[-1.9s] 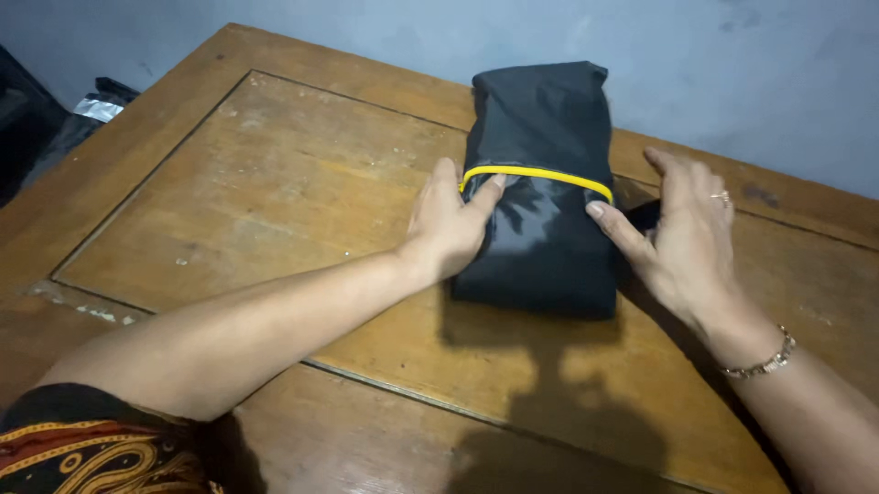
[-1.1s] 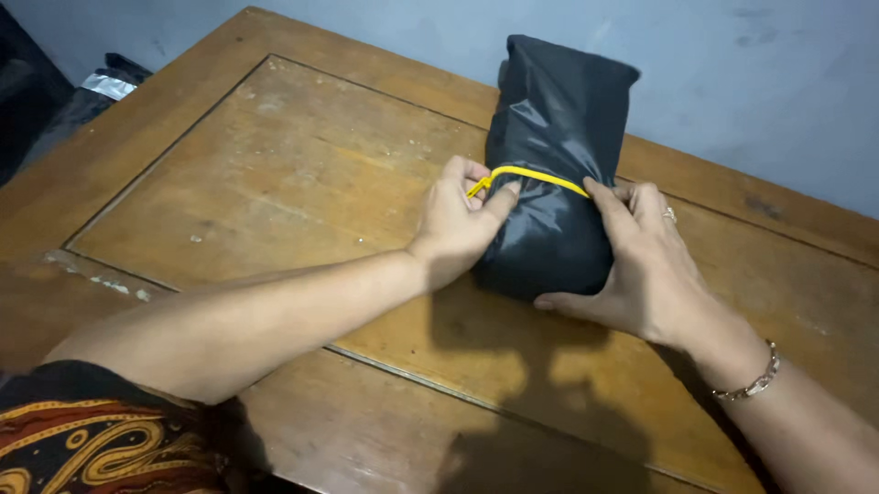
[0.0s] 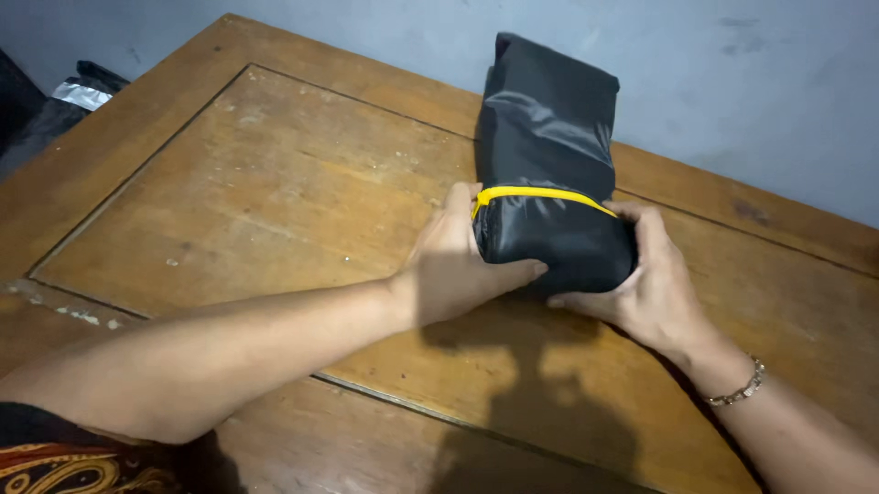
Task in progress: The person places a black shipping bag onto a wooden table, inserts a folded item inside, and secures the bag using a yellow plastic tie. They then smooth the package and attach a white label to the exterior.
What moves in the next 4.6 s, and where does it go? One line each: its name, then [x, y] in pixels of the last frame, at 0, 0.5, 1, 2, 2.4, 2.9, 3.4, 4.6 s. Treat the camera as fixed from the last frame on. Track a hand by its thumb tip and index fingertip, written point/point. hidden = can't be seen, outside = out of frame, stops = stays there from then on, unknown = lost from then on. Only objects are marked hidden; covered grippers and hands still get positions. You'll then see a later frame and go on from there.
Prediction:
black pouch with yellow zipper: [549, 167] [537, 175] [541, 184] [539, 376] [543, 369] [541, 366] [567, 382] [580, 236]
left hand: [539, 267]/[488, 197] [531, 233]/[476, 152] [471, 285]/[543, 199] [536, 216]/[500, 211] [512, 280]/[488, 265] [502, 288]/[494, 280] [516, 265]/[497, 260] [586, 226]/[565, 152]
right hand: [554, 303]/[607, 212] [576, 274]/[622, 173] [575, 288]/[580, 220] [627, 231]/[600, 246] [598, 316]/[594, 286] [599, 302]/[601, 307] [605, 265]/[606, 269] [695, 271]/[745, 149]

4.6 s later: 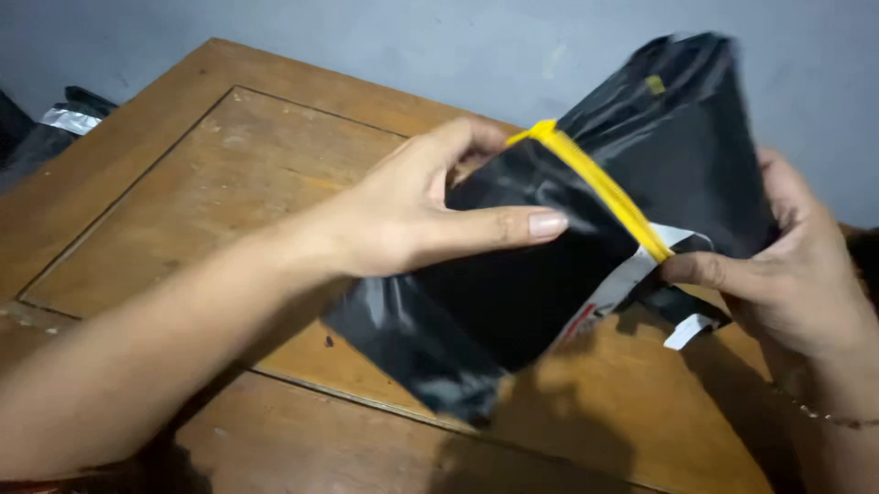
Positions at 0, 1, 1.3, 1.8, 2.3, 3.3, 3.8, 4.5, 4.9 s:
black pouch with yellow zipper: [549, 240] [542, 337] [538, 355] [531, 359] [569, 261] [506, 224] [513, 224] [482, 234] [491, 217]
left hand: [544, 230]/[530, 162] [572, 356]/[503, 285] [545, 437]/[492, 323] [520, 408]/[496, 320] [559, 291]/[525, 253] [533, 285]/[468, 286] [513, 292]/[472, 303] [471, 318]/[429, 306] [504, 349]/[507, 221]
right hand: [659, 269]/[699, 154] [679, 432]/[638, 236] [638, 437]/[606, 317] [606, 410]/[609, 360] [557, 342]/[577, 282] [548, 321]/[558, 277] [556, 324]/[556, 290] [556, 396]/[550, 226] [530, 329]/[554, 207]

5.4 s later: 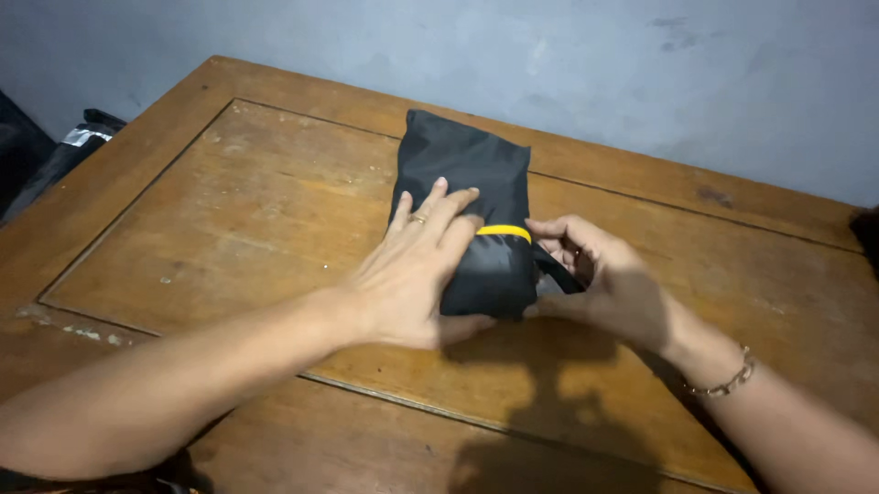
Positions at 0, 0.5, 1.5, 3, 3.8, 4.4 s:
black pouch with yellow zipper: [470, 213] [460, 188] [491, 190] [477, 198] [474, 200] [482, 189]
left hand: [489, 329]/[481, 225] [486, 284]/[466, 233] [472, 275]/[458, 210] [488, 268]/[478, 251] [438, 296]/[403, 231] [453, 307]/[421, 270]
right hand: [526, 317]/[523, 232] [521, 275]/[535, 253] [536, 257]/[557, 221] [515, 268]/[524, 253] [511, 294]/[531, 230] [532, 278]/[558, 254]

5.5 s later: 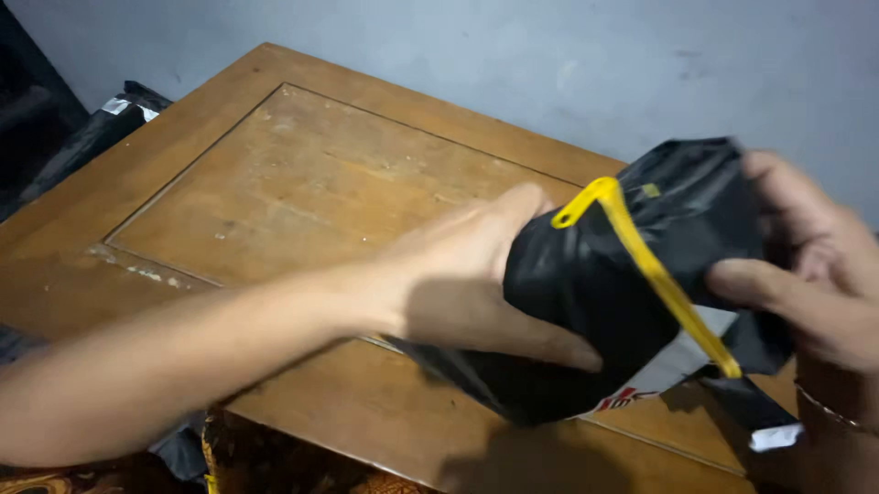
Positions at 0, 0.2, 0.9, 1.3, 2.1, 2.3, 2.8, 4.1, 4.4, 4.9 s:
black pouch with yellow zipper: [604, 295] [577, 322] [555, 432] [554, 423] [546, 414] [551, 411] [536, 408] [594, 422] [611, 356] [587, 275]
left hand: [589, 361]/[570, 229] [585, 368]/[584, 263] [516, 299]/[515, 265] [544, 306]/[547, 295] [562, 304]/[544, 295] [561, 297]/[544, 290] [603, 280]/[574, 269] [662, 441]/[634, 284] [660, 415]/[681, 227] [632, 281]/[657, 151]
right hand: [706, 273]/[689, 174] [652, 282]/[617, 214] [556, 292]/[561, 243] [622, 315]/[631, 301] [642, 334]/[650, 343] [670, 326]/[667, 325] [655, 356]/[648, 362] [774, 349]/[758, 320] [765, 387]/[816, 268] [745, 144]/[774, 126]

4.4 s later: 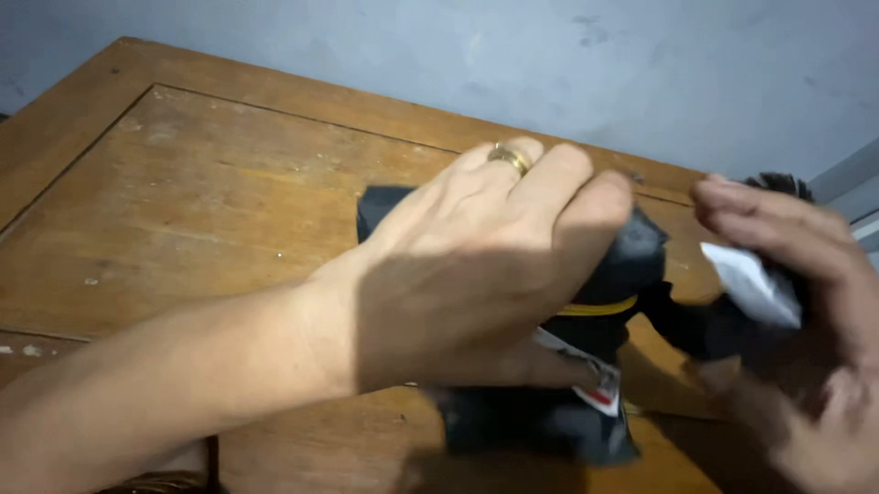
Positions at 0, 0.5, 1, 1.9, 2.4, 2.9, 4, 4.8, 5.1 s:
black pouch with yellow zipper: [549, 343] [517, 258] [508, 268] [540, 271] [563, 300] [474, 162] [452, 131] [462, 140] [461, 141]
left hand: [604, 390]/[598, 200] [561, 257]/[565, 121] [561, 241]/[555, 158] [536, 161]/[491, 196] [544, 196]/[527, 230] [460, 132]/[412, 155] [484, 208]/[468, 125] [442, 201]/[434, 125] [445, 196]/[434, 106]
right hand: [694, 348]/[725, 224] [646, 105]/[670, 84] [610, 74]/[609, 96] [630, 79]/[620, 81] [571, 102]/[570, 117] [491, 226]/[505, 127] [485, 199]/[505, 208] [528, 202]/[533, 195] [480, 224]/[479, 129]

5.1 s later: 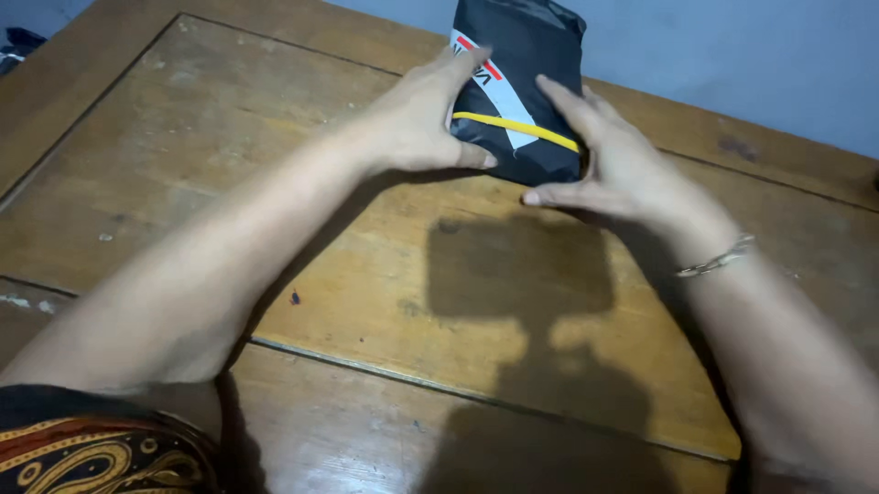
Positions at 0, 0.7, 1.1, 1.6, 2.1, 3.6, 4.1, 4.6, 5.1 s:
black pouch with yellow zipper: [516, 93] [525, 86] [534, 95] [534, 124] [528, 99] [540, 155] [536, 160] [530, 164] [526, 167]
left hand: [489, 164]/[486, 45] [493, 119]/[492, 100] [503, 119]/[506, 110] [509, 134]/[515, 119] [505, 161]/[524, 148] [509, 139]/[514, 133] [487, 136]/[497, 142] [493, 148]/[505, 159] [498, 156]/[493, 172]
right hand: [528, 202]/[541, 78] [568, 143]/[574, 83] [561, 192]/[546, 97] [560, 119]/[565, 120] [566, 134]/[573, 161] [552, 137]/[585, 153] [575, 159]/[550, 143] [553, 191]/[531, 169] [544, 183]/[534, 189]

